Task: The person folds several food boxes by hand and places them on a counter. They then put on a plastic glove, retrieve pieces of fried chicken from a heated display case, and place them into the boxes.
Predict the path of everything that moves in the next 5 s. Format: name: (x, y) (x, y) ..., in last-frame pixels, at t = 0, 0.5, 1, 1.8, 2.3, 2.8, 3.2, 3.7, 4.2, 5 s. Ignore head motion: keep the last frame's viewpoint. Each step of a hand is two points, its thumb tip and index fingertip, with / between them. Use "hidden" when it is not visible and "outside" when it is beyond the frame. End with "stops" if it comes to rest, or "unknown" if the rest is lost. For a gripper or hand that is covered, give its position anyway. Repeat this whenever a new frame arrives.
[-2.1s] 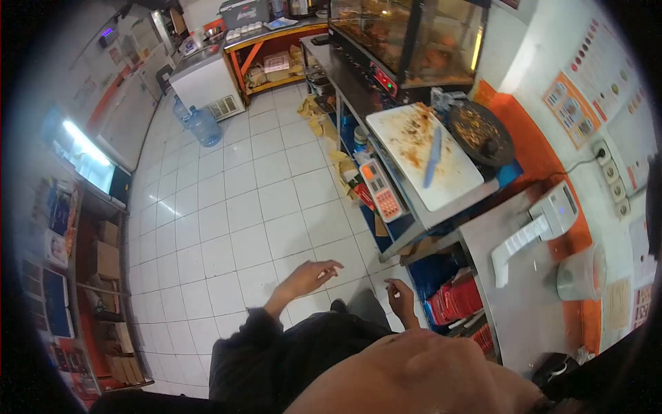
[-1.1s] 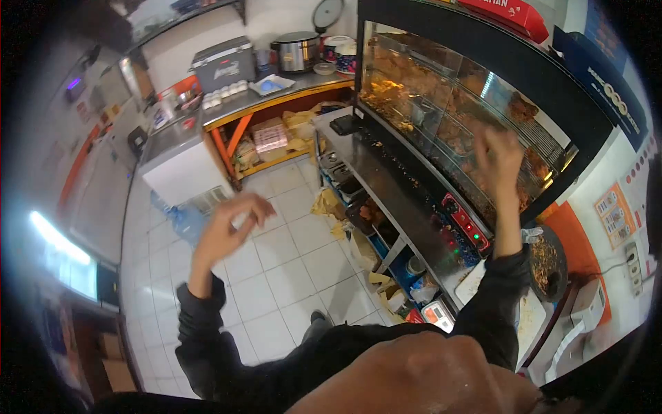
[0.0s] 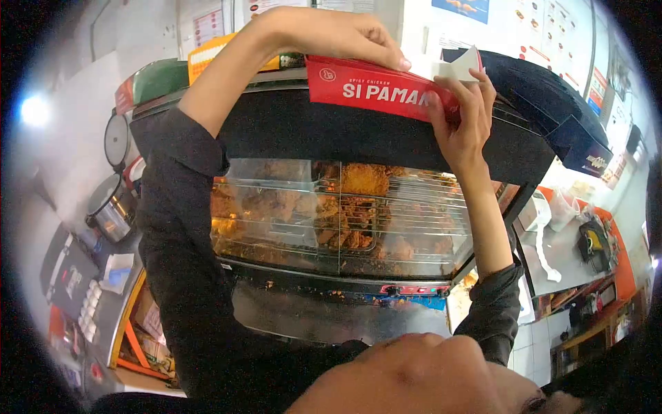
stack of flat red food boxes: (385, 89) (381, 94) (378, 94) (381, 83) (355, 47) (342, 32) (342, 32) (342, 32) hidden hidden
left hand: (407, 62)/(395, 66) (398, 72)/(390, 78) (401, 74)/(401, 90) (415, 28)/(393, 39) unknown
right hand: (429, 87)/(442, 75) (421, 97)/(429, 85) (421, 98)/(427, 86) (427, 84)/(429, 64) unknown

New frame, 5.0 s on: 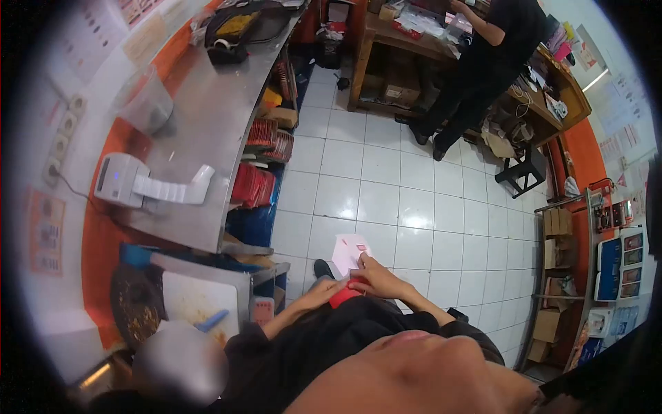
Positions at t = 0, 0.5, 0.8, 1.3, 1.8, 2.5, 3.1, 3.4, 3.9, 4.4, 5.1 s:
red and white food box: (349, 267) (363, 153) (352, 126) (311, 142) (240, 126) (212, 81) (201, 75) stops
red and white food box: hidden hidden hidden hidden hidden hidden (170, 335) (158, 335) (115, 313) (109, 266) (181, 262)
left hand: (346, 284)/(346, 288) (343, 171)/(336, 156) (327, 152)/(328, 152) (312, 176)/(289, 172) (254, 143)/(227, 155) (193, 235)/(188, 234) (212, 340)/(209, 341) (204, 341)/(206, 338) (174, 342)/(175, 341) (172, 291)/(172, 289) (249, 277)/(259, 278)
right hand: (352, 282)/(354, 276) (382, 168)/(379, 163) (375, 110)/(375, 102) (298, 139)/(286, 142) (233, 130)/(229, 125) (199, 96)/(199, 92) (184, 242)/(176, 246) (215, 327)/(190, 332) (167, 326)/(169, 332) (147, 254)/(141, 261) (223, 270)/(218, 267)

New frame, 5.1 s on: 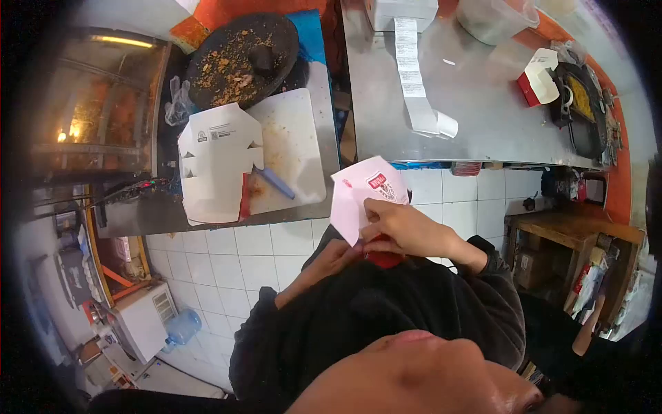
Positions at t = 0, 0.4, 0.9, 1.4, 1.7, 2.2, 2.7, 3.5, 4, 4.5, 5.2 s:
red and white food box: (370, 207) (336, 173) (347, 192) (414, 214) (428, 198) (457, 201) (497, 171) (551, 133) stops
red and white food box: (219, 166) (219, 166) (219, 166) (219, 166) (219, 166) (219, 166) (219, 166) (227, 160) (212, 165) (338, 118) (503, 299)
left hand: (356, 243)/(354, 246) (370, 226)/(367, 213) (313, 210)/(312, 194) (407, 221)/(380, 185) (430, 201)/(405, 165) (473, 198)/(460, 168) (500, 192)/(482, 145) (258, 188)/(256, 183) (246, 186)/(246, 187) (303, 226)/(285, 211) (483, 288)/(474, 288)
right hand: (368, 246)/(368, 235) (377, 205)/(379, 167) (409, 177)/(422, 154) (417, 197)/(408, 184) (450, 196)/(442, 182) (493, 195)/(480, 189) (499, 157)/(497, 151) (453, 112)/(457, 96) (266, 214)/(247, 184) (308, 223)/(279, 191) (502, 301)/(505, 301)

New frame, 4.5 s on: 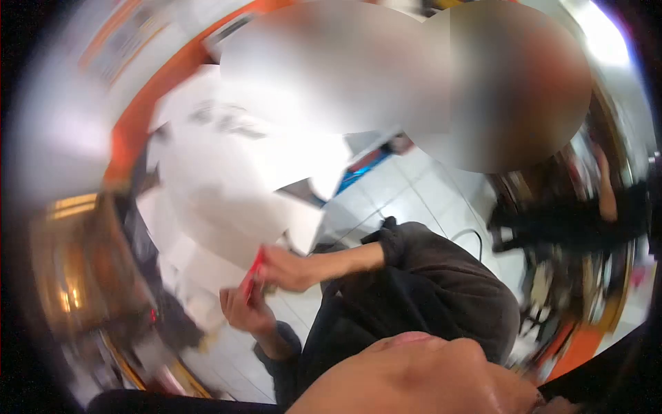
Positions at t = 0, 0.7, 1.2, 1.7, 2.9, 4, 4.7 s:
red and white food box: (233, 186) (507, 226) (548, 253) (556, 274) (590, 280) (566, 288) (505, 257)
left hand: (255, 278)/(239, 274) (476, 231)/(468, 237) (526, 271)/(525, 266) (549, 250)/(543, 247) (576, 279)/(570, 271) (539, 297)/(530, 292) (484, 278)/(478, 273)
right hand: (250, 273)/(228, 262) (500, 229)/(503, 227) (534, 268)/(535, 270) (541, 295)/(537, 293) (586, 274)/(588, 269) (562, 295)/(562, 294) (551, 218)/(550, 219)

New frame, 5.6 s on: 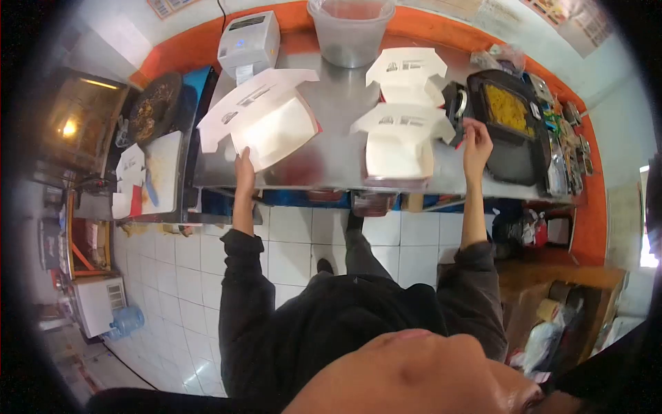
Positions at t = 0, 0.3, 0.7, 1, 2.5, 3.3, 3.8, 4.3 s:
red and white food box: (407, 79) (407, 79) (407, 79) (412, 103) (423, 84) stops
red and white food box: (267, 122) (310, 93) (322, 92) (323, 90) (341, 86) stops
red and white food box: (128, 183) (128, 183) (128, 183) (128, 183) (128, 183) (133, 186) (119, 179) (171, 172)
black tape dispenser: (454, 112) (453, 110) (457, 100) (462, 94) stops
left hand: (248, 147)/(250, 145) (283, 108)/(278, 111) (296, 106)/(290, 107) (299, 104)/(293, 104) (265, 146)/(266, 145) (137, 188)/(142, 186) (111, 182)/(110, 180) (152, 189)/(159, 196)
right hand: (468, 127)/(466, 122) (447, 91)/(466, 83) (445, 88)/(446, 68) (423, 117)/(417, 108) (364, 93)/(359, 94) (140, 188)/(133, 179) (127, 179)/(130, 176) (154, 157)/(159, 147)

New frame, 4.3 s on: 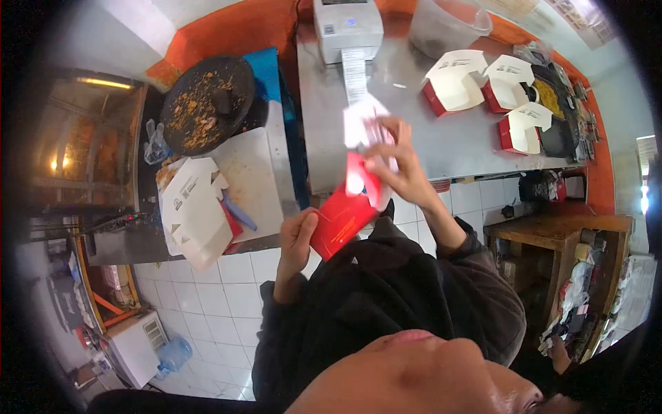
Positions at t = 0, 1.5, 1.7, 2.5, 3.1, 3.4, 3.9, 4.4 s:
red and white food box: (354, 186) (433, 184) (462, 203) (474, 206) (466, 141) (471, 141) (487, 127) (487, 127)
left hand: (320, 215)/(326, 222) (423, 206)/(405, 191) (443, 229)/(419, 202) (457, 208)/(447, 183) (444, 141)/(415, 117) (426, 100)/(412, 86) (434, 94)/(424, 87) (227, 227)/(217, 222)
right hand: (369, 170)/(363, 154) (480, 183)/(496, 174) (441, 194)/(436, 176) (471, 202)/(463, 190) (480, 155)/(481, 147) (488, 151)/(490, 149) (498, 146)/(498, 142) (294, 190)/(289, 187)

